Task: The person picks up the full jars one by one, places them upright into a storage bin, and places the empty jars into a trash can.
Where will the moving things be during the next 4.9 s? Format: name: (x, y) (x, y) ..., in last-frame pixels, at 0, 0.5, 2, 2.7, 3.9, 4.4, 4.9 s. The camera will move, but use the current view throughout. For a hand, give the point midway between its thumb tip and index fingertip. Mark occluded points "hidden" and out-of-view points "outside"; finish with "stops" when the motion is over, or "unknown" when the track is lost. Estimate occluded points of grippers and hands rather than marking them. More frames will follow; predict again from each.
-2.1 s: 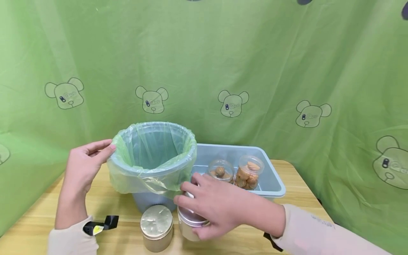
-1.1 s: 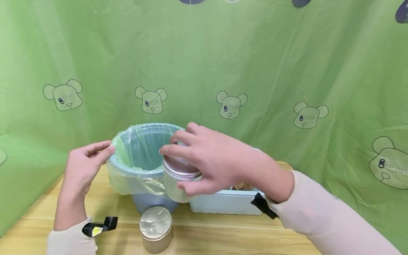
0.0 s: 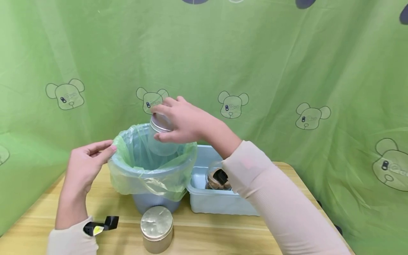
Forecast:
right hand: (164, 125) (167, 138) (167, 143) (169, 155) (160, 209) (157, 236) (156, 235)

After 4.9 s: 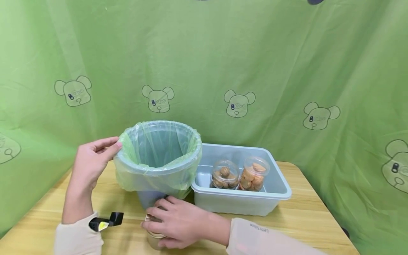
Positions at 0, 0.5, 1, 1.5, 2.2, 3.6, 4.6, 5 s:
gold metal tin jar: (159, 229) (160, 233) (165, 235) (170, 235) (167, 229) (140, 188) (153, 136) (159, 138)
right hand: (161, 233) (163, 235) (166, 238) (172, 236) (168, 226) (138, 185) (153, 135) (161, 136)

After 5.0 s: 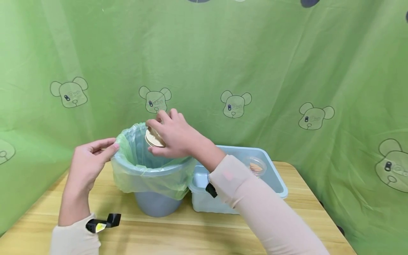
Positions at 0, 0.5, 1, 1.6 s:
gold metal tin jar: (157, 139) (159, 146) (151, 156) (151, 156)
right hand: (158, 137) (162, 144) (161, 142) (165, 137)

